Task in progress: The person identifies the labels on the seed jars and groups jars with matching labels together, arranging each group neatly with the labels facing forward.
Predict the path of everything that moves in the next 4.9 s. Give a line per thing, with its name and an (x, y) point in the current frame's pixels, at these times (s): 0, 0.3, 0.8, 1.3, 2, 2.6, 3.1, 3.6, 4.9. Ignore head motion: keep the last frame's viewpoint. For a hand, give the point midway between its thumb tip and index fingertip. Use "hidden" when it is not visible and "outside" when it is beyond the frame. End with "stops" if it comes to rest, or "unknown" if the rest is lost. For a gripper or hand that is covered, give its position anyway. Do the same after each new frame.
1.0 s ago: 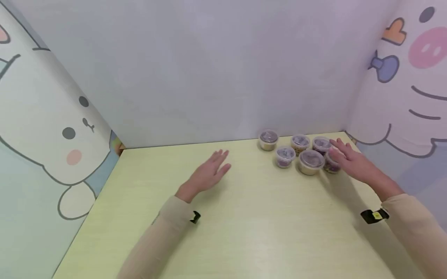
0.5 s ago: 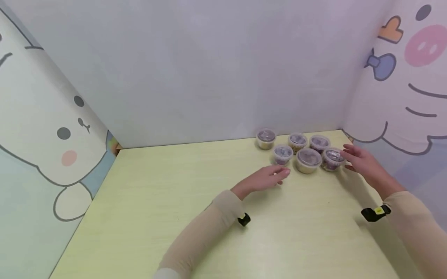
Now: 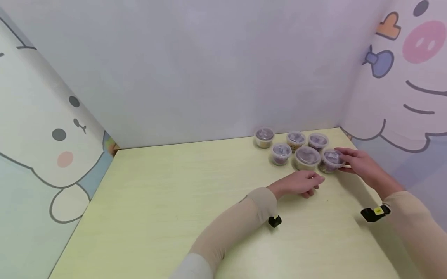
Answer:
seed jar with purple label: (332, 161) (332, 169) (328, 173) (328, 174) (319, 172) (271, 156) (236, 147) (227, 149) (222, 150)
left hand: (325, 182) (326, 176) (324, 178) (325, 178) (313, 171) (262, 153) (228, 137) (220, 137) (215, 137)
right hand: (340, 153) (335, 160) (331, 166) (332, 168) (323, 164) (279, 148) (243, 137) (232, 140) (228, 143)

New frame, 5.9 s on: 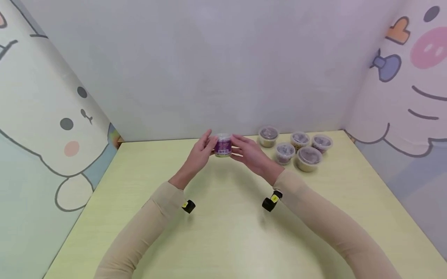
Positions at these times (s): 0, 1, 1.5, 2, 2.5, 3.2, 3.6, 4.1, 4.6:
seed jar with purple label: (223, 146) (199, 145) (195, 147) stops
left hand: (214, 133) (190, 136) (186, 140) (186, 140) (186, 140) (186, 141) (186, 141) (185, 141) (183, 153)
right hand: (231, 137) (204, 139) (200, 142) (200, 142) (198, 145) (198, 146) (199, 146) (201, 146) (211, 151)

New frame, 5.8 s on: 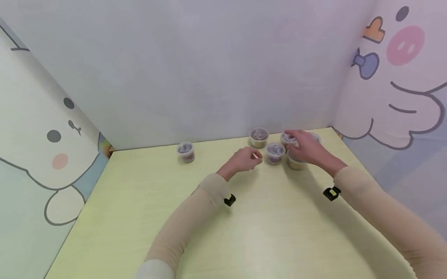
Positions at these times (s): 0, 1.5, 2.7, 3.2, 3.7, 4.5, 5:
wide seed jar with yellow label: (297, 160) (298, 157) (291, 155) (272, 153) (243, 156) (227, 156) (225, 154)
left hand: (263, 161) (295, 164) (285, 159) (265, 158) (230, 156) (215, 157) (214, 154)
right hand: (288, 139) (305, 151) (297, 149) (278, 147) (251, 149) (234, 146) (233, 145)

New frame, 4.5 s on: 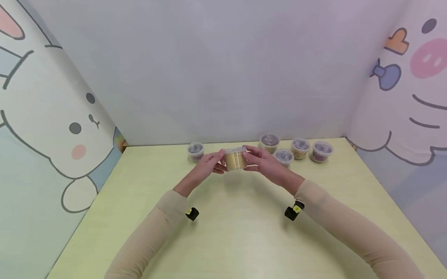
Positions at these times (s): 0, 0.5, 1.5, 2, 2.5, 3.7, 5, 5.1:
wide seed jar with yellow label: (235, 159) (233, 157) (231, 159) (232, 157) (231, 158) (216, 162) (186, 179) (186, 182)
left hand: (224, 159) (223, 156) (226, 153) (223, 151) (221, 152) (206, 155) (177, 173) (177, 174)
right hand: (244, 150) (243, 149) (239, 152) (239, 150) (240, 150) (225, 155) (191, 174) (190, 176)

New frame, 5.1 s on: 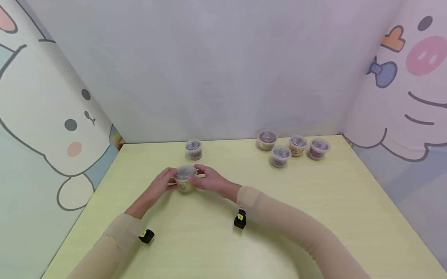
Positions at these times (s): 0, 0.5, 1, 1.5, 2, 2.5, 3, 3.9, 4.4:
left hand: (175, 172) (175, 174) (175, 176) (175, 176) (175, 176) (175, 172) (191, 170) (256, 155) (274, 153)
right hand: (189, 173) (188, 173) (187, 177) (187, 178) (186, 178) (188, 176) (211, 182) (283, 152) (291, 156)

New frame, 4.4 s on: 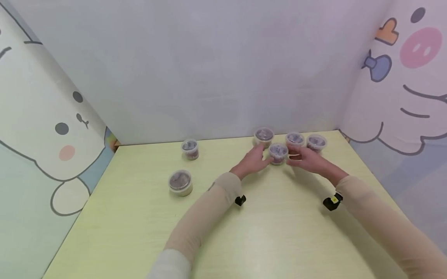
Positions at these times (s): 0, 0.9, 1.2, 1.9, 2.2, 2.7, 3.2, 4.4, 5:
seed jar with purple label: (278, 154) (278, 153) (278, 153) (276, 155) (273, 154) (260, 154) (244, 154) stops
left hand: (271, 150) (275, 148) (276, 148) (274, 149) (270, 148) (255, 146) (237, 144) (233, 145) (237, 149)
right hand: (288, 153) (284, 150) (284, 150) (281, 152) (279, 150) (267, 148) (252, 145) (245, 146) (243, 148)

